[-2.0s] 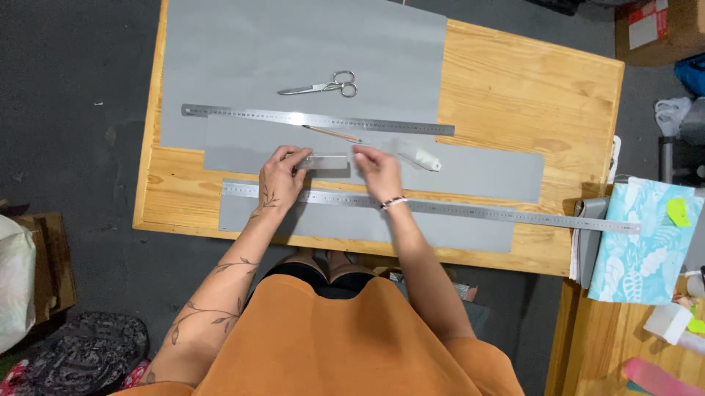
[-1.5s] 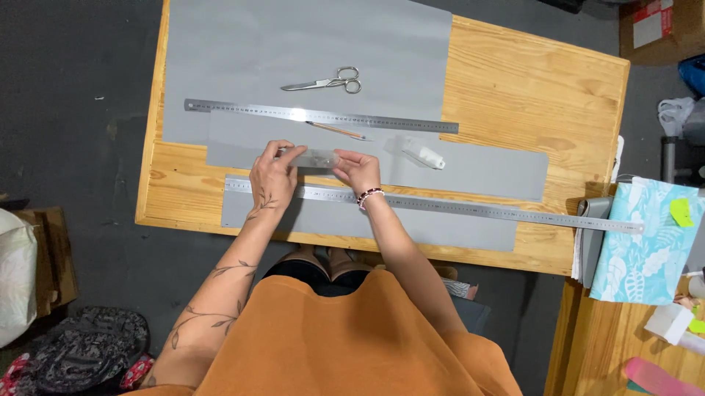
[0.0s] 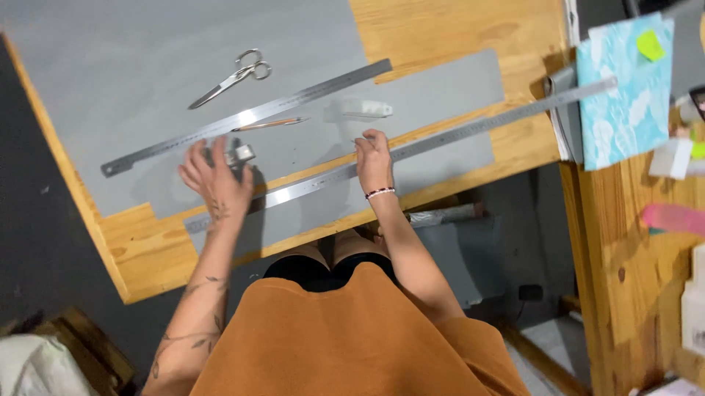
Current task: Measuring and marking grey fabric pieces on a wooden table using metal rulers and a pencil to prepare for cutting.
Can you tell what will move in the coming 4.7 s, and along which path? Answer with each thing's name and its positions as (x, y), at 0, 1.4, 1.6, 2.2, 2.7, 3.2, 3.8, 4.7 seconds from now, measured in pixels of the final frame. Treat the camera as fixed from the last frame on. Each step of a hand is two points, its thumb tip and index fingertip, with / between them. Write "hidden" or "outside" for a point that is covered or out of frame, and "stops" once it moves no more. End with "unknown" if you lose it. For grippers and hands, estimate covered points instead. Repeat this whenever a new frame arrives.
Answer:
narrow grey fabric strip: (339, 196) (339, 196) (339, 196) (349, 186) (348, 185) (341, 200) (341, 200) (326, 204)
left hand: (250, 170)/(227, 142) (421, 202)/(425, 189) (450, 189)/(452, 179) (479, 154)/(489, 140) (473, 157)/(484, 140) (390, 185)/(392, 172) (256, 231)/(226, 230) (258, 226)/(211, 235)
right hand: (361, 144)/(358, 140) (451, 130)/(448, 127) (496, 150)/(496, 145) (493, 149)/(494, 148) (486, 153)/(486, 151) (487, 146)/(490, 144) (417, 158)/(420, 157) (439, 168)/(440, 169)

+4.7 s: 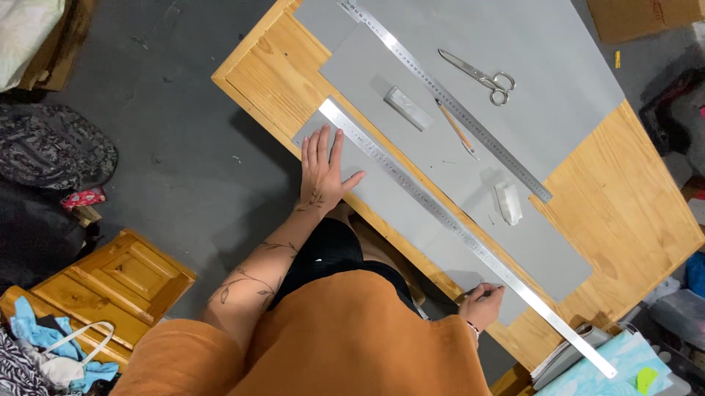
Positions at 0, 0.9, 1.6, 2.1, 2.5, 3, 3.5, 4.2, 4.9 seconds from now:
left hand: (367, 169)/(340, 130) (371, 173)/(349, 129) (379, 173)/(356, 129) (375, 171)/(359, 130) (374, 171)/(359, 131) (476, 260)/(496, 260) (516, 306)/(537, 314) (513, 309)/(530, 314) (510, 304)/(526, 310)
right hand: (485, 289)/(484, 290) (491, 302)/(510, 302) (395, 221)/(388, 215) (499, 301)/(493, 298) (519, 315)/(514, 314) (511, 309)/(509, 311) (521, 320)/(521, 323) (518, 315)/(519, 316) (514, 311)/(515, 310)

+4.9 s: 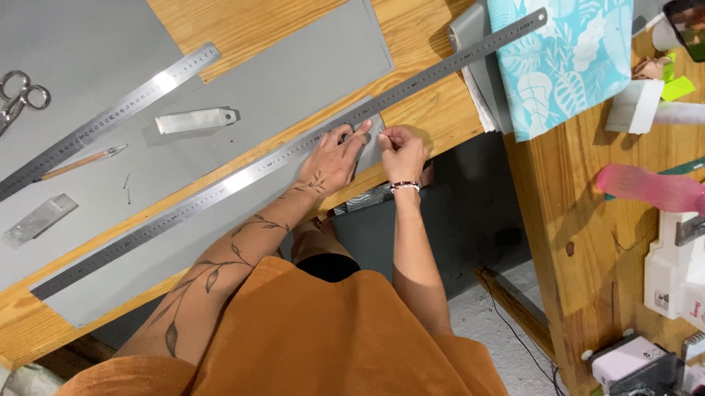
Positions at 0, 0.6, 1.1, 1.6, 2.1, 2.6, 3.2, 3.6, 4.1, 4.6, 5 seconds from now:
narrow grey fabric strip: (222, 209) (221, 210) (219, 210) (207, 227) stops
long steel ruler: (295, 147) (295, 147) (295, 147) (295, 147) (295, 147) (299, 132) (297, 133) (294, 140) (287, 146) (236, 180) (253, 176)
left hand: (351, 155)/(364, 140) (351, 151)/(360, 147) (356, 152)/(374, 133) (322, 189)/(327, 177) (77, 286)/(28, 295) (75, 283)/(28, 298) (68, 287)/(18, 306) (66, 289)/(14, 308) (89, 273)/(12, 307) (94, 272)/(18, 304) (92, 274)/(19, 304)
right hand: (381, 136)/(382, 133) (377, 126)/(381, 124) (388, 144)/(384, 135) (362, 162)/(365, 128) (356, 143)/(371, 119) (326, 141)/(348, 115) (332, 136)/(354, 110) (330, 141)/(346, 117) (327, 146)/(346, 120) (182, 177)/(166, 160) (89, 173)/(74, 177)

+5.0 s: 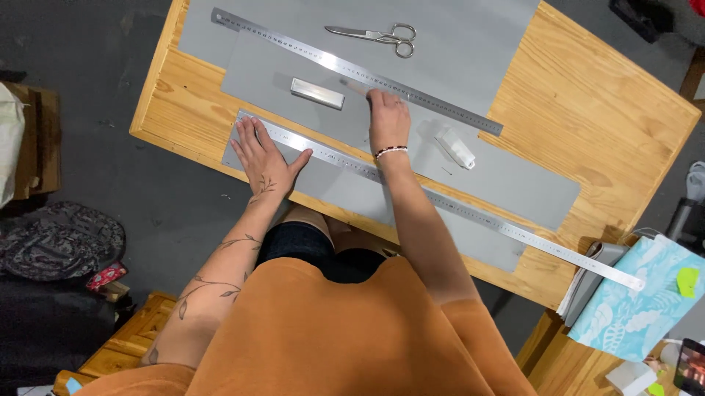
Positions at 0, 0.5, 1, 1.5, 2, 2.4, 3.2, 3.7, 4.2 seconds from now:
orange pen: (368, 96) (473, 168) (454, 237) (502, 241) (506, 208) (501, 213) (501, 216) (505, 218) (512, 211)
left hand: (310, 151)/(256, 118) (315, 151)/(261, 117) (312, 148)/(260, 114) (311, 149)/(259, 115) (315, 148)/(262, 115) (316, 149)/(262, 115) (295, 145)/(255, 122) (289, 142)/(245, 134) unknown
right hand: (378, 103)/(372, 97) (471, 171)/(490, 147) (455, 226)/(458, 226) (504, 229)/(502, 218) (478, 204)/(484, 202) (476, 208)/(478, 206) (478, 205)/(478, 204) (474, 209)/(477, 208) (481, 205)/(487, 202)

